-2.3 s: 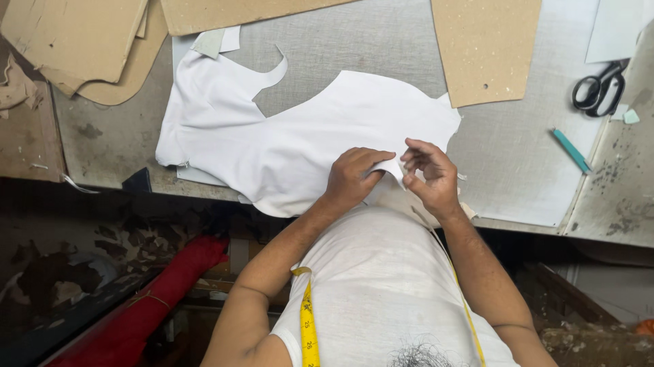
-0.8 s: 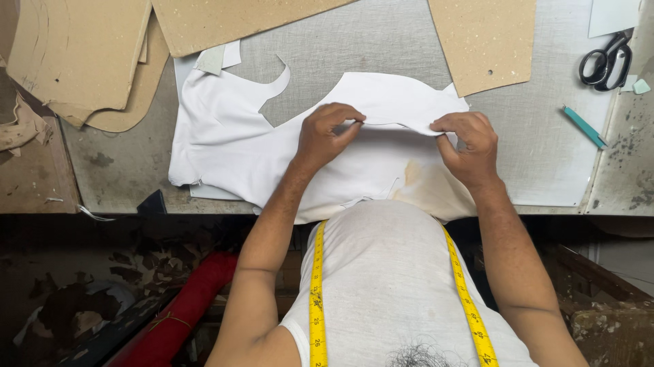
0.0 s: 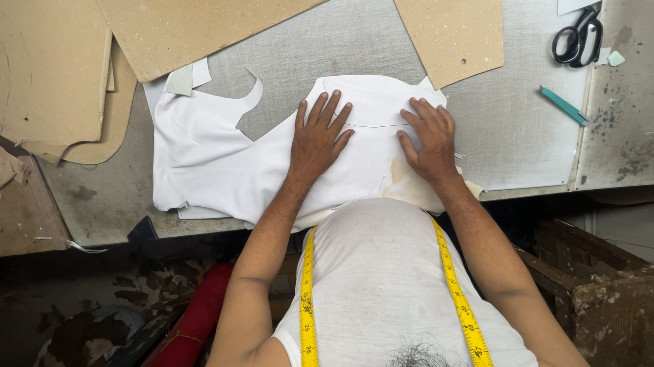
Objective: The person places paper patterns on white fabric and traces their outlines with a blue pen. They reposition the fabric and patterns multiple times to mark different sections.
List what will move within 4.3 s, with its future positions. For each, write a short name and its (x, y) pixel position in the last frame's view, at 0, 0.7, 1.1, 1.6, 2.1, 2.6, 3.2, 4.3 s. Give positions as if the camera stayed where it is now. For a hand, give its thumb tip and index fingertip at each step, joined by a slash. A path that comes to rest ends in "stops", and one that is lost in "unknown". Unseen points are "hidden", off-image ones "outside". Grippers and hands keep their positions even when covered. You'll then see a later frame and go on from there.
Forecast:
white leather-like fabric piece: (307, 158) (307, 158) (307, 158) (305, 160) (309, 157) (306, 157) (305, 162) (317, 167)
curved pale grey paper pattern: (372, 104) (368, 108) (364, 98) (364, 97) (366, 96) (362, 95) (389, 106) (407, 81)
left hand: (352, 134)/(349, 108) (328, 113)/(337, 101) (360, 152)/(351, 114) (319, 136)/(296, 112) (371, 142)/(359, 106) (367, 142)/(352, 105) (308, 124)/(293, 123) (322, 170)/(322, 167)
right hand: (404, 132)/(406, 115) (411, 115)/(403, 110) (389, 140)/(386, 121) (390, 139)/(389, 118) (391, 137)/(391, 116) (388, 138)/(389, 117) (404, 134)/(413, 119) (428, 105)/(433, 90)

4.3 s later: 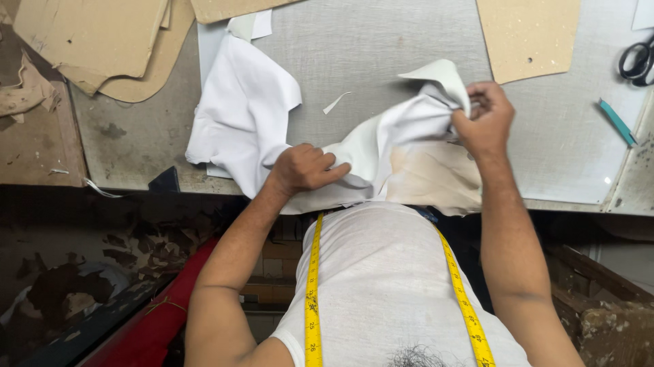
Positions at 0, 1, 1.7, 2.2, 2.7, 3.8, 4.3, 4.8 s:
white leather-like fabric piece: (332, 153) (333, 137) (326, 143) stops
curved pale grey paper pattern: (441, 77) (413, 78) (401, 86) (386, 82) (381, 90) (381, 90) (376, 81) (366, 55)
teal pen-like cutter: (617, 122) (617, 122) (617, 122) (617, 122) (617, 122) hidden (636, 126) (435, 58)
left hand: (338, 158)/(339, 155) (317, 103)/(306, 72) (358, 99)/(367, 88) (374, 134)/(365, 91) (391, 145)/(383, 101) (391, 146)/(381, 105) (417, 135)/(411, 87) (416, 103)/(413, 66)
right hand: (459, 106)/(468, 92) (450, 132)/(480, 93) (423, 145)/(432, 117) (395, 150)/(406, 118) (398, 147)/(410, 118) (569, 129)/(585, 111) (637, 143)/(643, 128) (441, 75)/(436, 54)

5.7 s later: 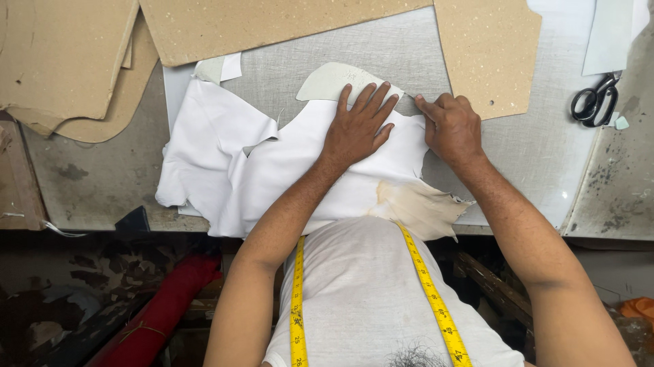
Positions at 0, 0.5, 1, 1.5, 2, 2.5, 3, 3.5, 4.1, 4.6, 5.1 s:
curved pale grey paper pattern: (348, 84) (346, 94) (372, 123) (375, 123) (375, 123) (375, 123) (375, 123) (391, 108) (398, 132) (394, 126) (393, 121)
teal pen-like cutter: (415, 99) (457, 147) (484, 154) (614, 247) (612, 245) (623, 234) (562, 167) (515, 176) (459, 147) (467, 110) (462, 115)
left hand: (392, 127)/(395, 97) (381, 124)/(379, 108) (383, 169)/(383, 140) (384, 172)/(384, 143) (385, 176)/(385, 142) (389, 178)/(389, 143) (392, 180)/(390, 141) (390, 153)/(397, 136) (377, 147)/(391, 135) (398, 173)/(404, 139) (395, 172)/(396, 140)
right hand: (424, 109)/(420, 103) (436, 148)/(440, 133) (479, 166)/(486, 150) (616, 239)/(615, 242) (615, 232)/(611, 237) (640, 236)/(644, 226) (568, 163)/(574, 146) (504, 165)/(498, 150) (443, 137)/(447, 122) (444, 111)/(453, 104) (437, 120)/(457, 99)

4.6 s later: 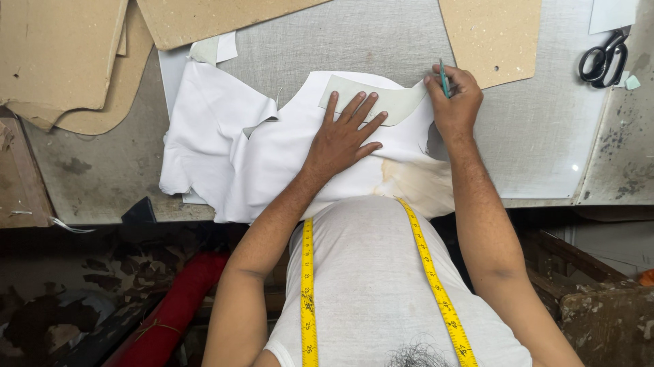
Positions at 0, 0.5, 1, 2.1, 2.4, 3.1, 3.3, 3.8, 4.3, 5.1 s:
teal pen-like cutter: (445, 80) (442, 87) (452, 75) (411, 77) (353, 83) (313, 85) (313, 88) (321, 81) (353, 26) (347, 108)
left hand: (381, 150)/(384, 115) (378, 150)/(377, 116) (380, 144)/(372, 112) (377, 136)/(362, 106) (372, 127)/(352, 98) (372, 119)/(351, 96) (373, 119)/(351, 96) (373, 118)/(350, 97) (378, 119)/(356, 95) (313, 115)/(321, 93)
right hand: (424, 84)/(433, 77) (418, 94)/(438, 71) (448, 79)/(455, 59) (410, 89)/(409, 63) (354, 90)/(343, 73) (320, 86)/(312, 83) (322, 84)/(312, 84) (338, 69)/(318, 76) (371, 24)/(358, 23) (354, 115)/(339, 104)

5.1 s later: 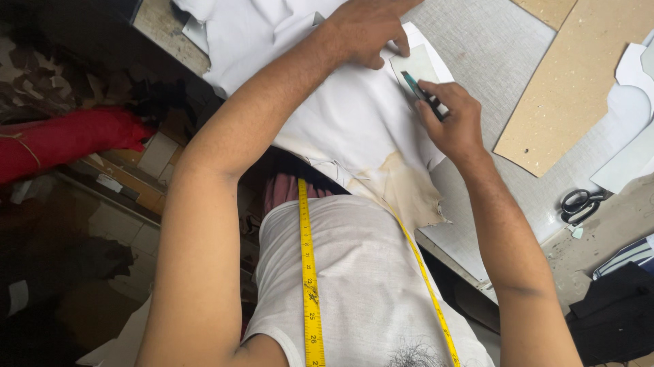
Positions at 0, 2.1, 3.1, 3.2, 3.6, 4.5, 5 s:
teal pen-like cutter: (422, 94) (416, 107) (439, 117) (442, 117) (464, 113) (449, 73) (406, 27)
left hand: (374, 66)/(402, 54) (403, 91)/(410, 63) (406, 116)/(409, 76) (406, 117)/(408, 77) (405, 117)/(409, 76) (398, 76)/(394, 43) (401, 85)/(396, 41)
right hand: (420, 104)/(420, 83) (421, 117)/(417, 104) (455, 127)/(446, 122) (461, 124)/(452, 122) (488, 111)/(476, 114) (445, 91)/(451, 66) (409, 40)/(410, 22)

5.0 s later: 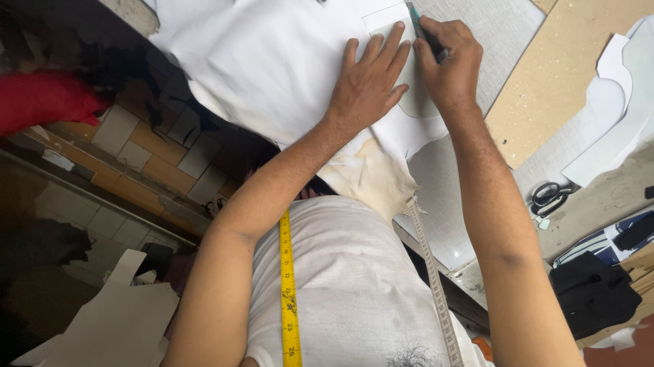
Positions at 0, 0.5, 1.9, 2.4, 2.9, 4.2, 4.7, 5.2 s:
teal pen-like cutter: (418, 25) (425, 67) (428, 70) (434, 98) (445, 108) (455, 125) (441, 130) (473, 132)
right hand: (419, 41)/(423, 21) (423, 71)/(425, 60) (432, 84)/(430, 69) (435, 102)/(434, 96) (445, 112)/(445, 106) (451, 134)/(460, 116) (440, 144)/(443, 129) (469, 132)/(474, 131)

